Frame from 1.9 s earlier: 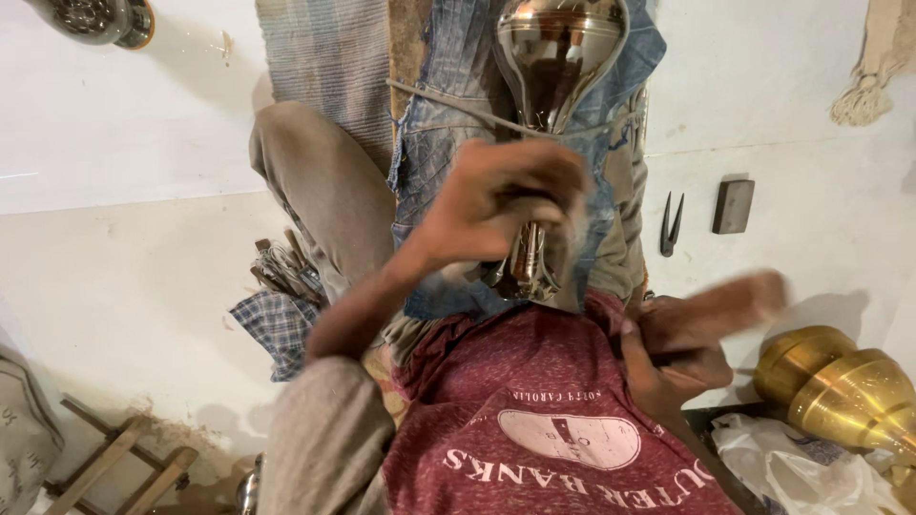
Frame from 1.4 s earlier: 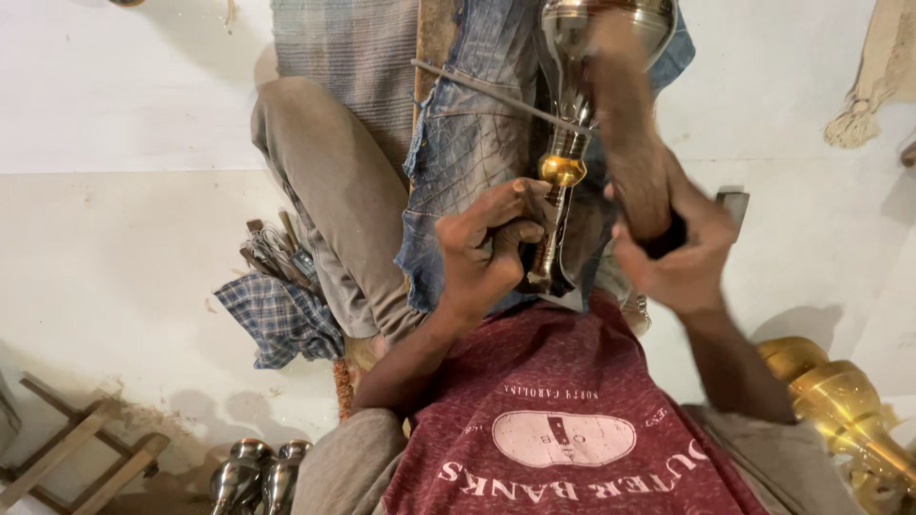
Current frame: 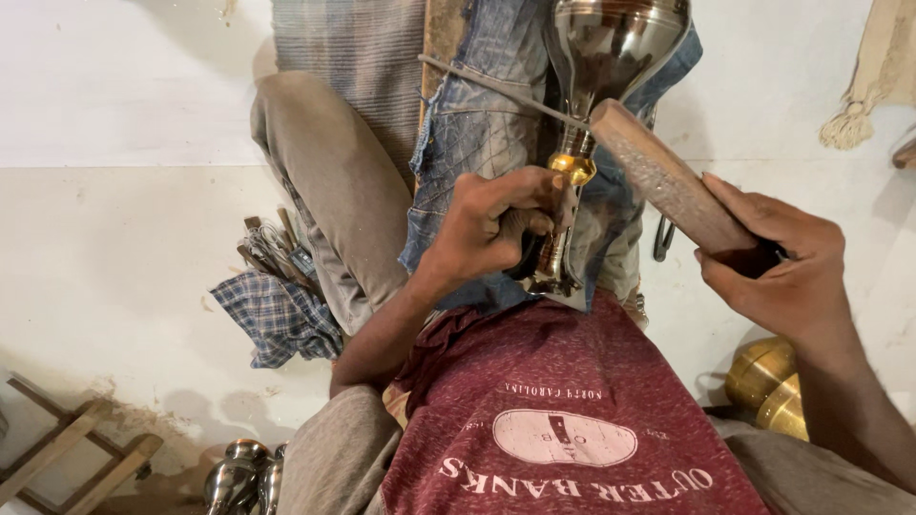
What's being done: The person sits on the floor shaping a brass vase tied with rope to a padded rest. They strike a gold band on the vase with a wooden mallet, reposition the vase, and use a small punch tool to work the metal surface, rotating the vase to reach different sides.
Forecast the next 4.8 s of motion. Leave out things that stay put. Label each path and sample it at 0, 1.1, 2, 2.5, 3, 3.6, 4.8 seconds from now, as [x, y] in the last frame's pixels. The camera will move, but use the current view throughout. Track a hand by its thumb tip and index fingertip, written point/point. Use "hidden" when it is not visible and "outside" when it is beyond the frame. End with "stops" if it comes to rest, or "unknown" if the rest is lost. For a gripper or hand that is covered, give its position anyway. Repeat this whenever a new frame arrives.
wooden mallet: [680, 190] [643, 77] [673, 83] [744, 83] [679, 197] [664, 288] [625, 112]
small metal punch: [552, 197] [523, 204] [553, 183] [565, 180] [578, 194] [613, 217] [535, 179]
left hand: [527, 209]/[566, 187] [514, 219]/[527, 185] [538, 192]/[551, 161] [539, 213]/[569, 160] [556, 231]/[611, 177] [602, 200]/[638, 206] [521, 193]/[529, 151]
right hand: [706, 260]/[710, 181] [750, 155]/[653, 60] [749, 150]/[727, 45] [778, 160]/[782, 46] [735, 230]/[732, 178] [643, 315]/[662, 296] [739, 153]/[636, 73]

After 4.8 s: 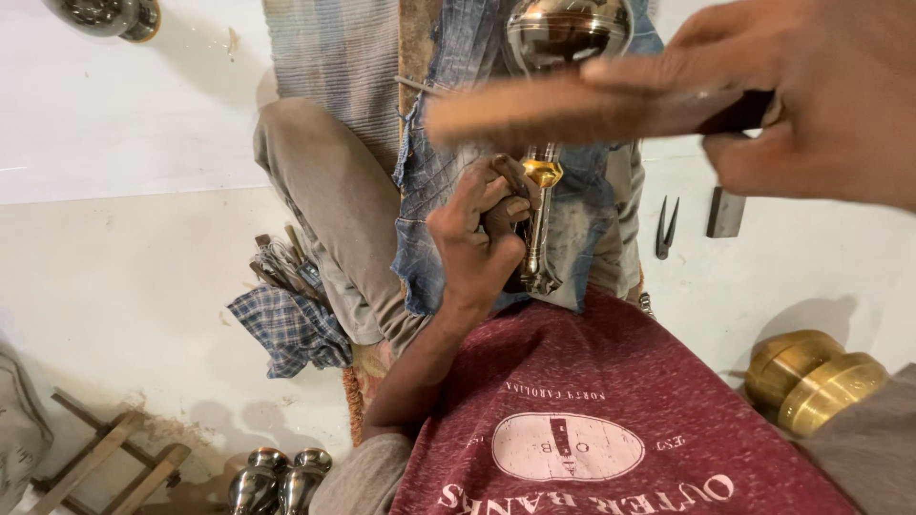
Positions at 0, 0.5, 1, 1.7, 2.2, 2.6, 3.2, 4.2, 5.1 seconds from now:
wooden mallet: [594, 110] [590, 134] [611, 110] [608, 128] [611, 181] [693, 112] [697, 215] [598, 135] [592, 147]
small metal punch: [515, 182] [515, 197] [514, 195] [525, 198] [534, 200] [539, 201] [588, 196] [510, 198] [516, 216]
left hand: [504, 197]/[506, 155] [499, 207]/[503, 173] [505, 194]/[506, 176] [508, 199]/[521, 181] [499, 220]/[516, 215] [520, 246]/[533, 188] [540, 233]/[579, 192] [504, 210]/[505, 168] [497, 228]/[514, 209]
right hand: [711, 144]/[599, 72] [719, 145]/[613, 88] [735, 147]/[656, 75] [725, 170]/[650, 102] [727, 202]/[647, 161] [740, 207]/[726, 109] [690, 267]/[715, 206] [665, 177]/[653, 103] [748, 186]/[653, 124]

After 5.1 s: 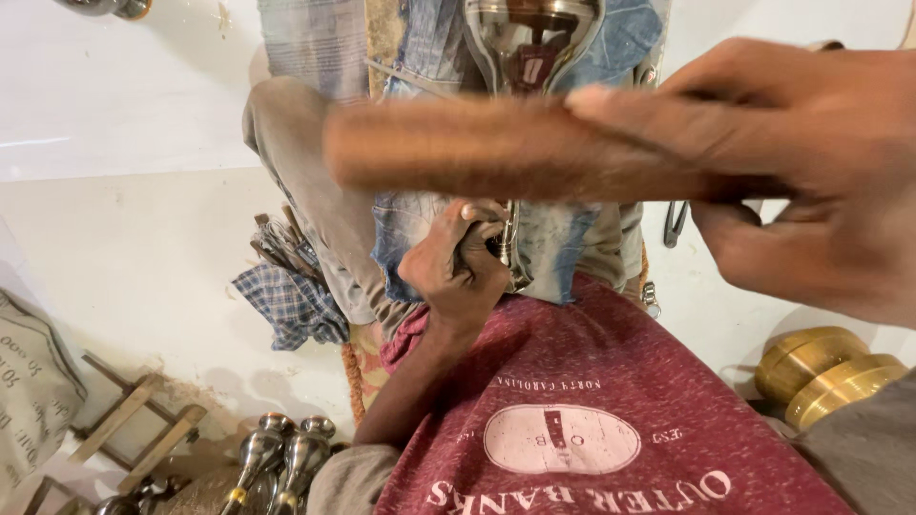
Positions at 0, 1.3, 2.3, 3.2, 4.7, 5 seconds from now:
wooden mallet: [551, 147] [612, 156] [556, 195] [576, 154] [516, 299] [621, 114]
small metal punch: [484, 213] [490, 212] hidden [503, 218] [485, 179] [496, 182]
left hand: [465, 224]/[480, 206] [481, 203]/[493, 195] [489, 259]/[493, 232] [478, 245]/[497, 218] [497, 204]/[491, 167] [483, 187]/[489, 161]
right hand: [720, 193]/[609, 128] [634, 220]/[650, 145] [684, 203]/[580, 161] [660, 202]/[612, 129] [588, 290]/[564, 248] [674, 189]/[682, 78]

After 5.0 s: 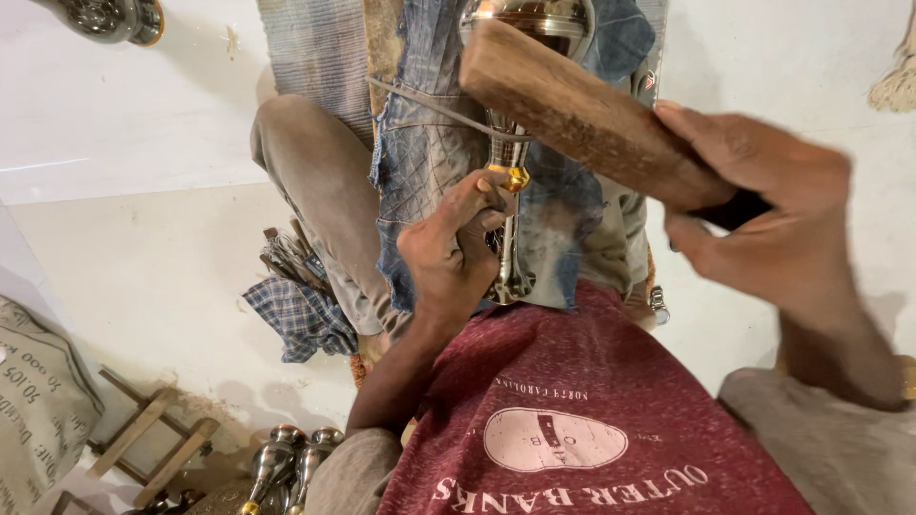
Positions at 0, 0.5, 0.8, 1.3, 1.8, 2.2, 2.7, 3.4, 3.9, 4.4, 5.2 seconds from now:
wooden mallet: [608, 127] [572, 140] [580, 144] [603, 170] [653, 155] [636, 208] [788, 263] [503, 350] [534, 303] [658, 217] [681, 210]
small metal punch: [494, 193] [490, 197] [497, 196] [515, 188] [533, 181] [532, 191] [566, 218] [389, 158] [369, 213] [495, 167] [559, 188]
left hand: [482, 199]/[487, 174] [475, 221]/[480, 190] [477, 213]/[484, 175] [487, 237]/[495, 175] [499, 240]/[523, 179] [504, 234]/[550, 175] [524, 200]/[566, 205] [411, 179]/[393, 142] [386, 221]/[366, 198] [500, 189]/[497, 139] [512, 201]/[558, 172]
right hand: [664, 197]/[663, 94] [712, 189]/[617, 117] [710, 189]/[629, 123] [718, 212]/[663, 138] [699, 233]/[685, 166] [681, 268]/[696, 192] [678, 291]/[705, 272] [511, 319]/[510, 303] [543, 310]/[541, 293] [581, 268]/[587, 251] [711, 276]/[717, 193]

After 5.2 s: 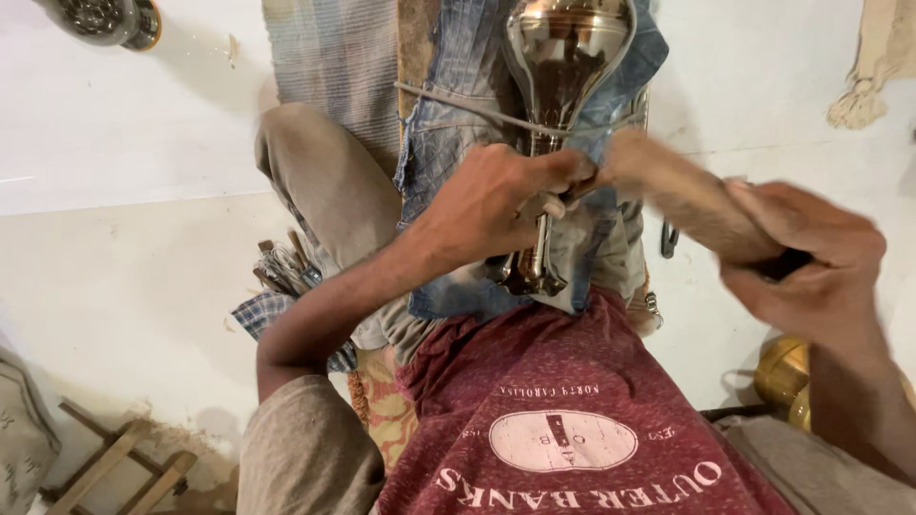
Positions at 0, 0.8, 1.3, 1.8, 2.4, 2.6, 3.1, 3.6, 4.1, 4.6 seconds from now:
wooden mallet: [698, 205] [741, 329] [673, 259] [729, 250] [748, 100] [711, 86] [665, 59] [705, 231] [697, 223] [679, 163]
small metal punch: [580, 187] [587, 239] [600, 213] [594, 207] [564, 179] [538, 173] [538, 177] [562, 209] [563, 205] [549, 181]
left hand: [531, 201]/[580, 171] [541, 211]/[599, 222] [551, 197]/[618, 194] [541, 206]/[595, 197] [527, 201]/[563, 172] [514, 192]/[532, 152] [520, 186]/[532, 157] [531, 206]/[571, 196] [531, 200]/[578, 189] [534, 207]/[552, 171]
right hand: [727, 266]/[736, 186] [696, 314]/[729, 287] [662, 310]/[697, 255] [728, 293]/[765, 249] [749, 210]/[731, 89] [762, 178]/[709, 70] [750, 143]/[694, 27] [771, 304]/[756, 211] [757, 285]/[737, 223] [716, 246]/[707, 149]

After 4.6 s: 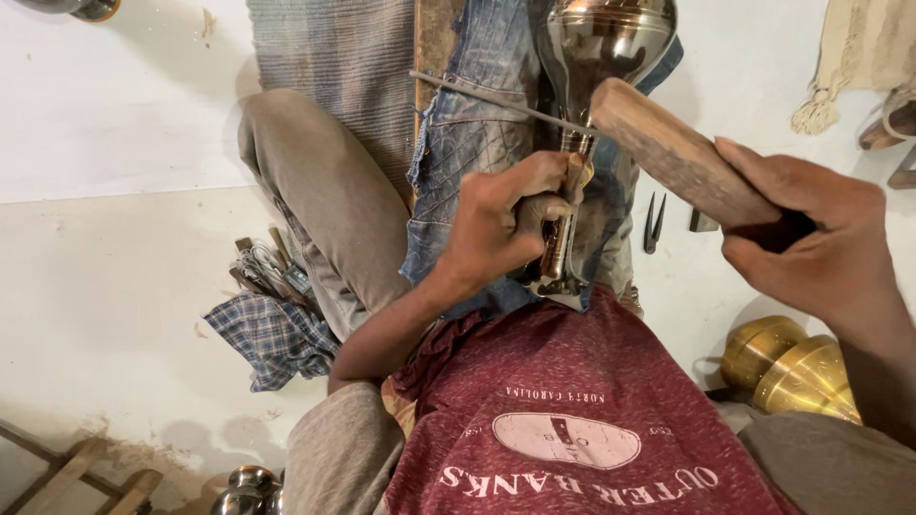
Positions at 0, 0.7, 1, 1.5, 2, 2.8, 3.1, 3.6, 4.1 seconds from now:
wooden mallet: [694, 162] [725, 117] [719, 208] [749, 208] [782, 120] [598, 269] [553, 316] [644, 227] [520, 305]
small metal punch: [571, 177] [573, 186] [585, 202] [595, 195] [584, 187] [496, 167] [399, 194] [295, 228] [338, 209]
left hand: [552, 204]/[576, 168] [543, 202]/[582, 180] [556, 216]/[600, 194] [552, 209]/[589, 194] [555, 214]/[587, 183] [500, 181]/[507, 155] [416, 202]/[401, 183] [312, 226]/[286, 216] [356, 200]/[332, 184]
right hand: [727, 242]/[723, 148] [760, 203]/[753, 92] [780, 269]/[758, 191] [742, 274]/[776, 204] [764, 204]/[766, 145] [637, 292]/[623, 240] [527, 301]/[540, 285] [583, 265]/[588, 242] [537, 299]/[531, 259]

